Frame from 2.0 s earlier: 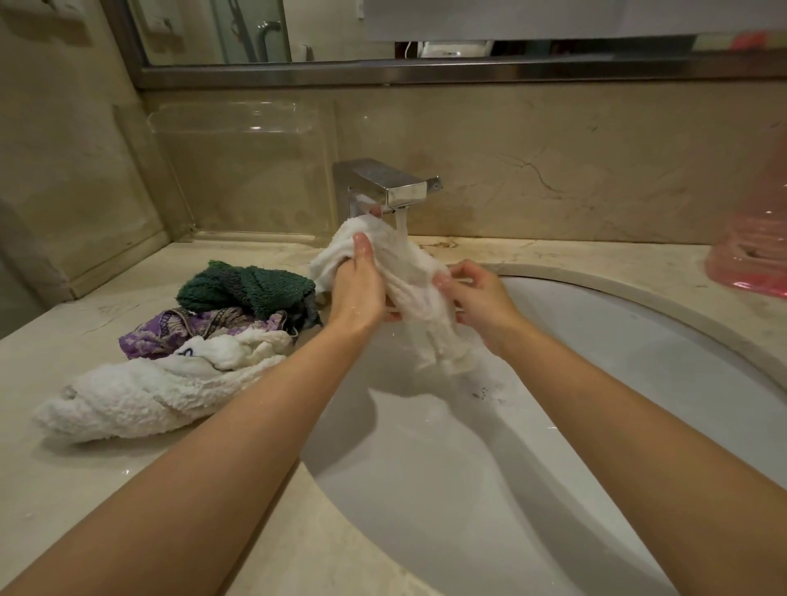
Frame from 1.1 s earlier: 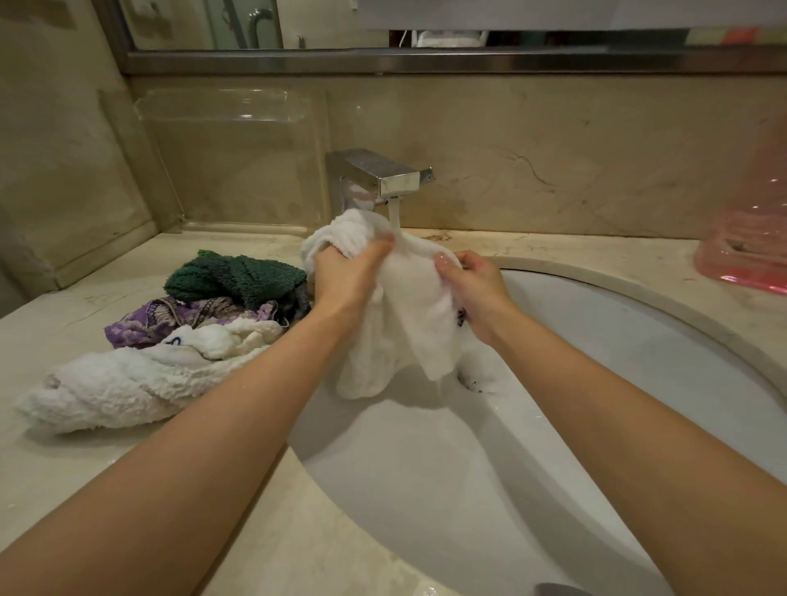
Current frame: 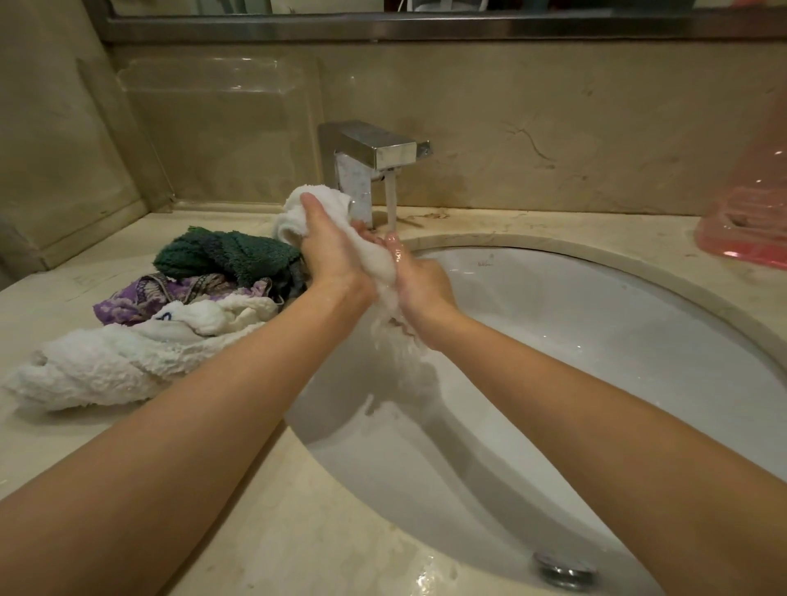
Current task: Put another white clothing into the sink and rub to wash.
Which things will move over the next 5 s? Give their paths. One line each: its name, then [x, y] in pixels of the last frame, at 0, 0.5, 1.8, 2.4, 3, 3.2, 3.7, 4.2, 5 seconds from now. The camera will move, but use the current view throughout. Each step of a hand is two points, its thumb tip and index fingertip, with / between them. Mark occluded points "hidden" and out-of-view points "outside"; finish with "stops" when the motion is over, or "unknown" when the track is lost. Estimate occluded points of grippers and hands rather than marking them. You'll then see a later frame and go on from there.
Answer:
white cloth with purple flower: [364, 249] [363, 256] [397, 275] [421, 297] [435, 266] [418, 249] [390, 259] [412, 247] [406, 264]
left hand: [310, 193]/[358, 217] [326, 200]/[361, 227] [380, 203]/[403, 242] [380, 217]/[391, 255] [456, 331]/[440, 269] [416, 276]/[409, 277] [375, 219]/[381, 225] [402, 196]/[398, 212] [392, 237]/[415, 251]
right hand: [388, 232]/[374, 276] [394, 247]/[400, 293] [416, 267]/[404, 255] [487, 206]/[456, 215] [493, 165]/[446, 171] [507, 164]/[478, 165] [424, 262]/[372, 269] [415, 216]/[405, 238] [407, 231]/[404, 245]

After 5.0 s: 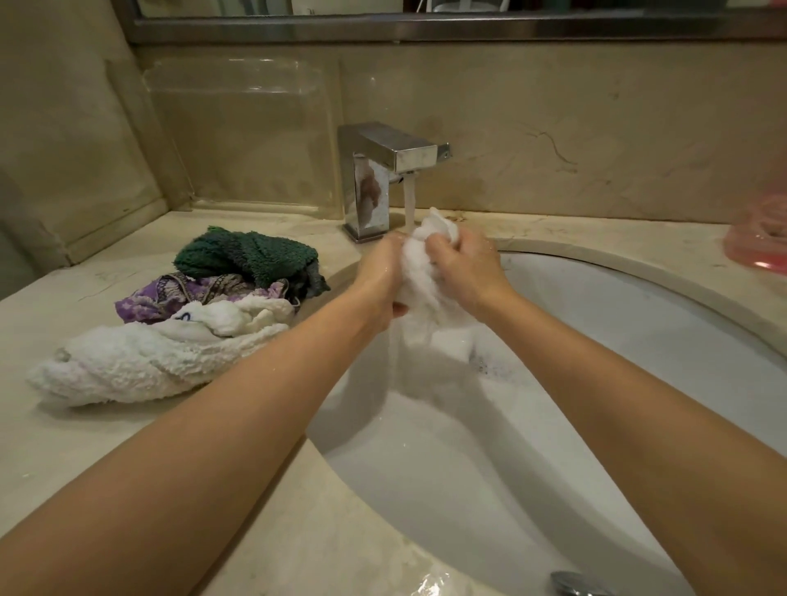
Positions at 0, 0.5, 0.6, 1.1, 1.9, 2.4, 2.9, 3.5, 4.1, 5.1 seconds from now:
white cloth with purple flower: [422, 268] [429, 278] [433, 275] [441, 238] [419, 279] [442, 268] [433, 260] [412, 283] [426, 290] [407, 277]
left hand: [408, 240]/[431, 254] [413, 187]/[414, 210] [424, 195]/[426, 193] [415, 190]/[427, 224] [414, 266]/[429, 277] [437, 257]/[431, 269] [419, 211]/[445, 260] [392, 257]/[406, 260] [433, 230]/[425, 245] [361, 218]/[399, 237]
right hand: [425, 234]/[421, 249] [427, 241]/[383, 307] [417, 251]/[377, 296] [459, 223]/[450, 230] [436, 246]/[434, 260] [455, 215]/[452, 231] [434, 214]/[443, 235] [420, 233]/[398, 270] [439, 219]/[393, 294] [417, 226]/[386, 263]

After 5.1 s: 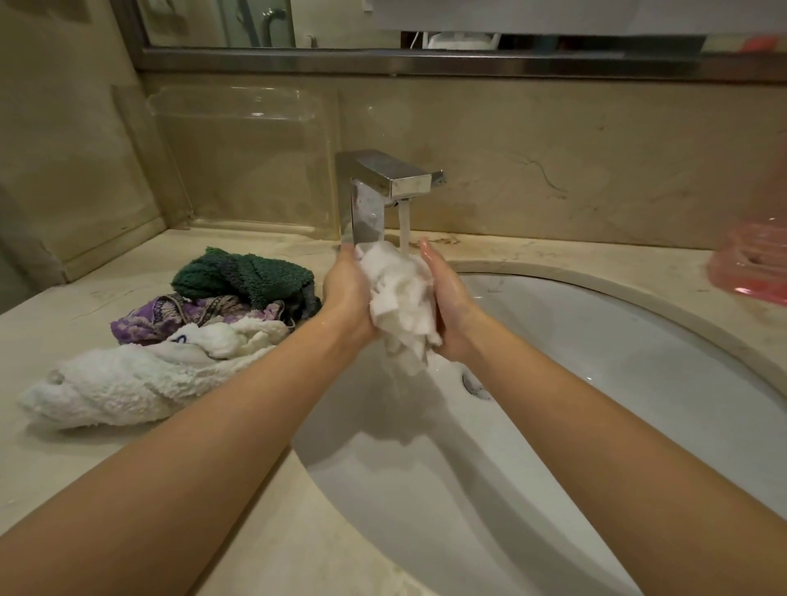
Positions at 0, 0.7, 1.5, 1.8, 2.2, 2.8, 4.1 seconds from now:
white cloth with purple flower: [401, 299] [412, 299] [392, 264] [395, 269] [410, 280] [427, 293] [535, 289]
left hand: [357, 241]/[394, 259] [382, 251]/[412, 279] [349, 247]/[376, 253] [364, 255]/[391, 265] [365, 235]/[393, 252] [442, 245]/[432, 261] [539, 342]/[485, 305]
right hand: [412, 249]/[381, 284] [420, 263]/[415, 265] [393, 238]/[388, 253] [411, 242]/[405, 266] [411, 241]/[394, 258] [445, 223]/[416, 247] [557, 194]/[561, 206]

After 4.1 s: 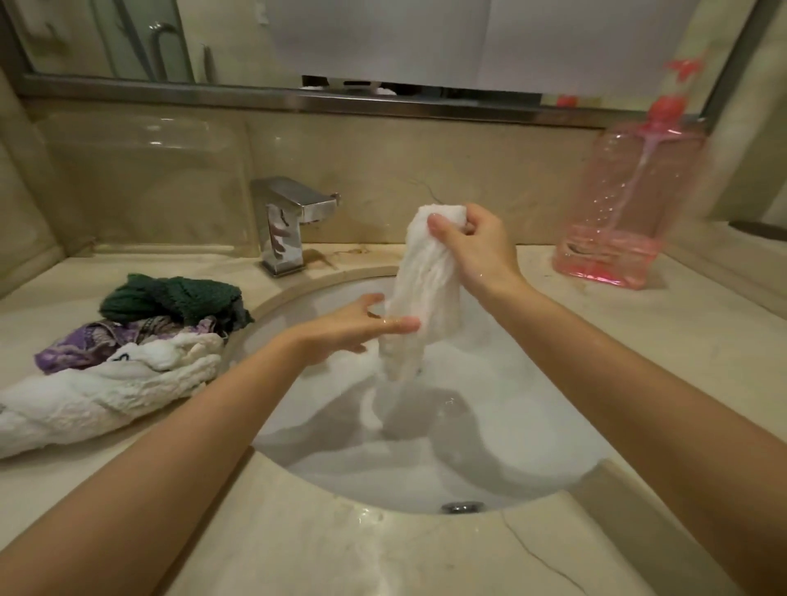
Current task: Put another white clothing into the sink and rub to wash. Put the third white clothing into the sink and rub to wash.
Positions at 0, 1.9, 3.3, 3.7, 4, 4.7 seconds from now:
white cloth with purple flower: [424, 285] [399, 265] [452, 312] [441, 328] [485, 314] [582, 273]
left hand: [429, 324]/[393, 302] [409, 249]/[425, 248] [450, 245]/[465, 285] [426, 281]/[449, 294] [486, 261]/[505, 280] [544, 379]/[549, 384]
right hand: [431, 214]/[435, 223] [398, 221]/[405, 235] [442, 340]/[448, 330] [456, 333]/[463, 316] [510, 330]/[516, 289] [586, 291]/[575, 265]

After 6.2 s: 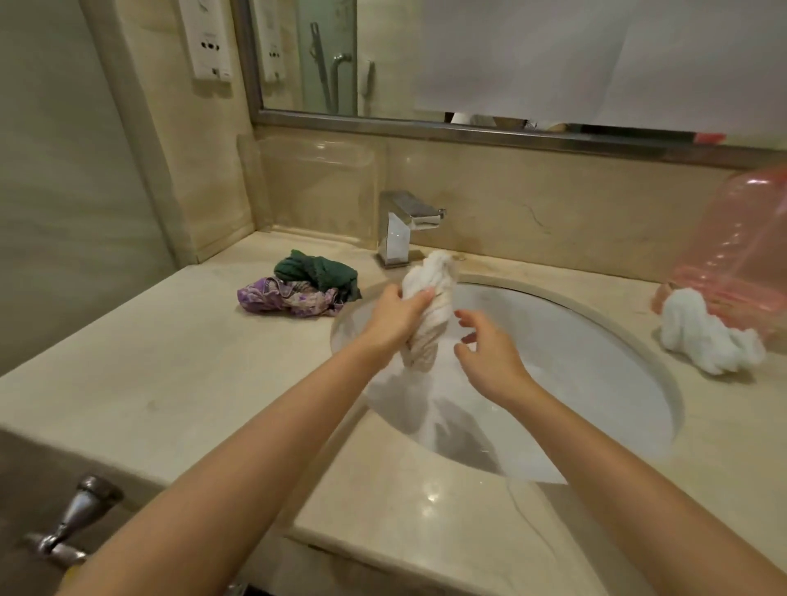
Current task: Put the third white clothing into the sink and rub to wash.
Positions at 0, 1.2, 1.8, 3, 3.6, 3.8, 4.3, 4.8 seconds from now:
off-white towel with blue mark: [428, 310] [419, 292] [413, 297] [427, 303] [398, 321] [417, 321] [426, 326] [429, 325]
left hand: [433, 286]/[419, 291] [442, 306]/[420, 301] [396, 278]/[410, 288] [427, 275]/[430, 285] [368, 262]/[380, 280] [410, 266]/[383, 279] [415, 282]/[411, 286] [420, 281]/[425, 309]
right hand: [460, 342]/[455, 310] [424, 277]/[416, 277] [429, 285]/[417, 289] [441, 273]/[427, 268] [402, 313]/[396, 322] [445, 289]/[433, 285] [467, 285]/[459, 279] [463, 283]/[456, 280]

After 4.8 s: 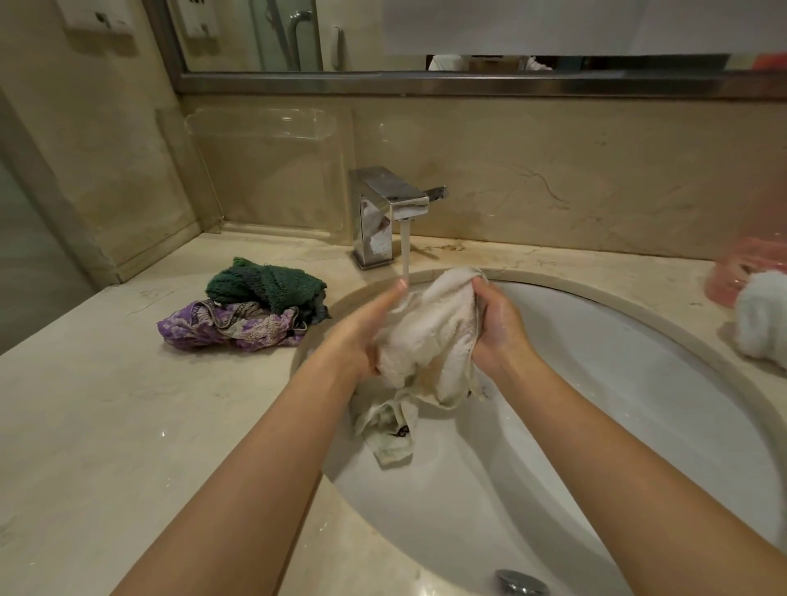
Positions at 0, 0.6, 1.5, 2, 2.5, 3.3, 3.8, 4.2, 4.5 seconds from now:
off-white towel with blue mark: [424, 350] [436, 362] [416, 354] [402, 346] [393, 353] [413, 367] [406, 361] stops
left hand: [409, 286]/[418, 321] [452, 333]/[431, 346] [379, 259]/[401, 279] [396, 243]/[413, 257] [365, 244]/[373, 254] [441, 252]/[428, 283] [392, 275]/[403, 288] [380, 246]/[380, 257] [434, 260]/[390, 281]
right hand: [464, 282]/[455, 279] [476, 281]/[464, 279] [465, 286]/[448, 289] [408, 249]/[393, 246] [397, 297]/[391, 322] [430, 267]/[416, 279] [424, 283]/[421, 290] [429, 280]/[420, 298] [421, 284]/[413, 277]

